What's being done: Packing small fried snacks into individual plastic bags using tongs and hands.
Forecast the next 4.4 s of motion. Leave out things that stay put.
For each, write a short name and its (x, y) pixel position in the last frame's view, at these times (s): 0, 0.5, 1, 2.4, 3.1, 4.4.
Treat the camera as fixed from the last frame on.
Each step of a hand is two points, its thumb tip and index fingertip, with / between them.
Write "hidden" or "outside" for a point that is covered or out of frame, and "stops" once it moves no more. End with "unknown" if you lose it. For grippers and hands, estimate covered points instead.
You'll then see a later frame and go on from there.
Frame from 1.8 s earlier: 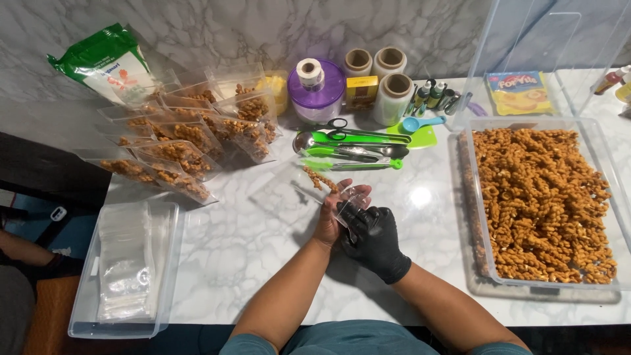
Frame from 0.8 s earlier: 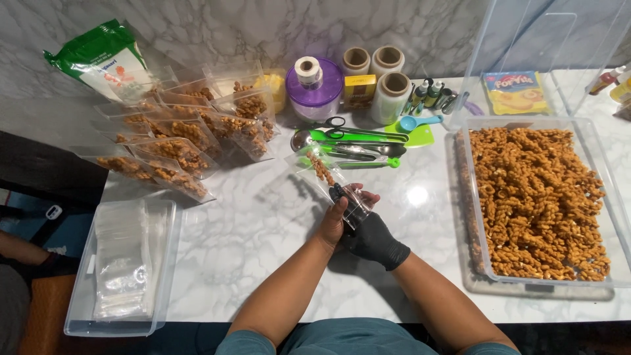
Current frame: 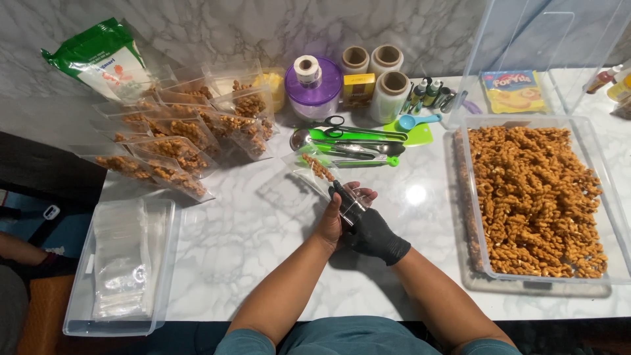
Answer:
clear plastic snack bag: (328, 179) (311, 186) (313, 187) (316, 190) (313, 190) (325, 189)
twisted fried snack stick: (317, 168) (303, 176) (304, 179) (304, 180) (297, 180) hidden
twisted fried snack stick: hidden hidden hidden (339, 202) (319, 187) hidden
left hand: (335, 194)/(357, 184) (306, 194)/(336, 176) (305, 190)/(337, 177) (305, 195)/(340, 176) (309, 193)/(338, 177) (339, 202)/(350, 182)
right hand: (344, 231)/(334, 206) (352, 228)/(340, 210) (492, 198)/(507, 182) (346, 211)/(350, 208) (340, 208)/(342, 205) (336, 232)/(333, 219)

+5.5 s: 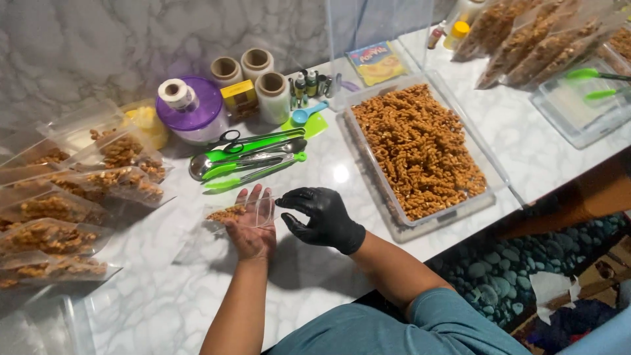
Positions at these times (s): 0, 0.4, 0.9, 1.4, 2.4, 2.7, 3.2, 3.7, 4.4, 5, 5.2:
twisted fried snack stick: hidden hidden hidden hidden hidden hidden (302, 201) (253, 216) hidden hidden hidden
left hand: (224, 223)/(244, 193) (228, 224)/(247, 191) (227, 223)/(249, 190) (226, 222)/(250, 190) (227, 223)/(250, 189) (228, 222)/(250, 189) (228, 225)/(238, 192) (243, 223)/(240, 190) (245, 217)/(246, 192) (228, 221)/(243, 189) (241, 221)/(251, 188)
right hand: (282, 212)/(283, 207) (407, 153)/(422, 132) (411, 151)/(416, 150) (385, 143)/(384, 122) (379, 153)/(375, 140) (389, 150)/(390, 142) (318, 199)/(318, 191) (271, 214)/(269, 208) (269, 223)/(257, 219) (277, 241)/(258, 233) (273, 258)/(269, 261)

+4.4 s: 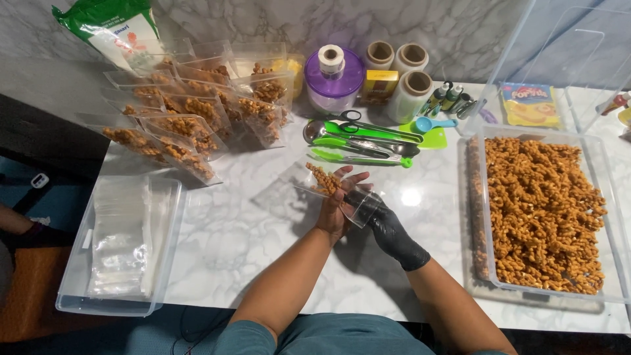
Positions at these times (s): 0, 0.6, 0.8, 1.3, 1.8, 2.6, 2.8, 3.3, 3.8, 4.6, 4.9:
left hand: (342, 191)/(348, 169) (324, 186)/(345, 165) (336, 192)/(353, 168) (336, 195)/(354, 169) (343, 197)/(360, 171) (344, 203)/(367, 180) (355, 209)/(370, 184) (348, 200)/(366, 183) (357, 206)/(371, 185) (350, 199)/(368, 183) (314, 190)/(351, 175)
right hand: (362, 206)/(350, 198) (363, 226)/(353, 211) (355, 239)/(350, 240) (353, 232)/(346, 208) (357, 239)/(343, 218) (360, 229)/(356, 219) (359, 231)/(363, 225) (356, 233)/(358, 227) (353, 230)/(363, 232) (352, 231)/(362, 232) (368, 225)/(359, 208)

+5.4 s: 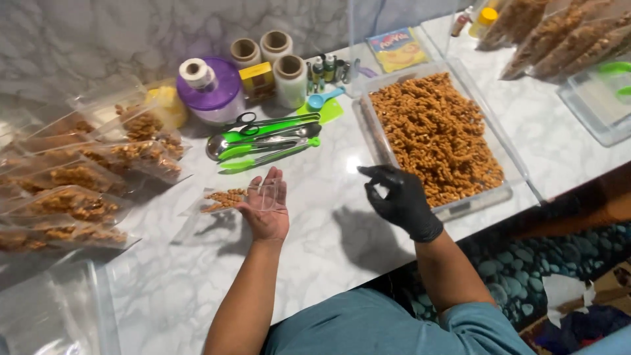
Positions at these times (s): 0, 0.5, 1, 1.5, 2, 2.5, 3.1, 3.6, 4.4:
twisted fried snack stick: hidden hidden hidden hidden (379, 166) (269, 199) (262, 190) (259, 190) (257, 187)
left hand: (235, 208)/(258, 179) (248, 207)/(269, 177) (249, 206)/(270, 177) (250, 209)/(271, 177) (243, 210)/(265, 175) (241, 208)/(262, 177) (244, 207)/(264, 175) (245, 205)/(267, 176) (250, 203)/(276, 176)
right hand: (368, 186)/(360, 175) (431, 160)/(458, 139) (443, 157)/(442, 142) (436, 158)/(438, 150) (382, 166)/(386, 157) (282, 205)/(281, 201) (303, 214)/(287, 205) (307, 219)/(283, 206) (298, 220)/(281, 205)

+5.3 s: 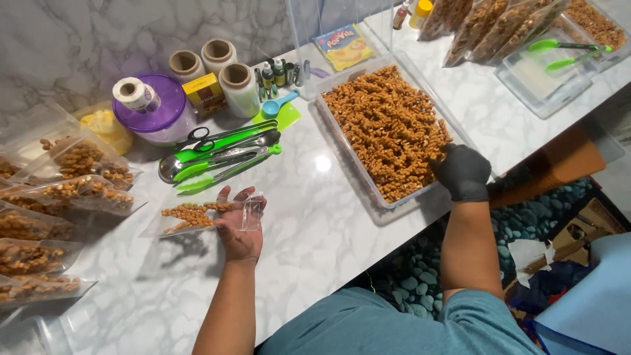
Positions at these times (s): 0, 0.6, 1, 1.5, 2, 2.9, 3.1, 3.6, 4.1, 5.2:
clear plastic snack bag: (207, 216) (207, 217) (207, 216) (207, 220) (209, 220) (210, 217) (221, 215) (222, 211) (213, 212) (214, 213)
twisted fried snack stick: hidden hidden hidden (316, 178) (245, 214) (224, 212) hidden hidden hidden hidden
left hand: (212, 223)/(228, 187) (212, 223)/(229, 189) (212, 223)/(230, 188) (214, 229)/(226, 189) (214, 230)/(227, 189) (212, 226)/(231, 190) (226, 226)/(244, 189) (220, 225)/(245, 190) (210, 227)/(240, 188) (211, 227)/(241, 189)
right hand: (428, 160)/(440, 151) (408, 140)/(415, 137) (400, 135)/(404, 131) (330, 183)/(327, 171) (261, 209)/(259, 204) (265, 228)/(246, 220) (268, 235)/(255, 232) (277, 233)/(254, 222) (345, 174)/(337, 168) (408, 121)/(415, 112)

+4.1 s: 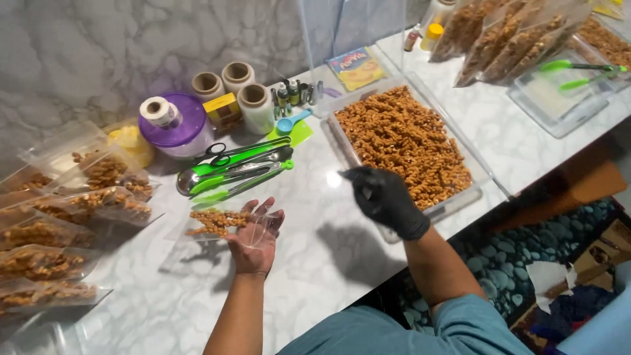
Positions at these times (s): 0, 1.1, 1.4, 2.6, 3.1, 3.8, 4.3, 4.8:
left hand: (224, 240)/(254, 203) (224, 240)/(255, 203) (226, 240)/(254, 203) (242, 241)/(254, 206) (238, 240)/(253, 205) stops
right hand: (356, 191)/(348, 185) (418, 141)/(425, 132) (393, 164)/(400, 150) (257, 240)/(246, 241) (273, 257)/(260, 255) (268, 257)/(252, 250) (269, 248)/(253, 236) (279, 247)/(262, 231)

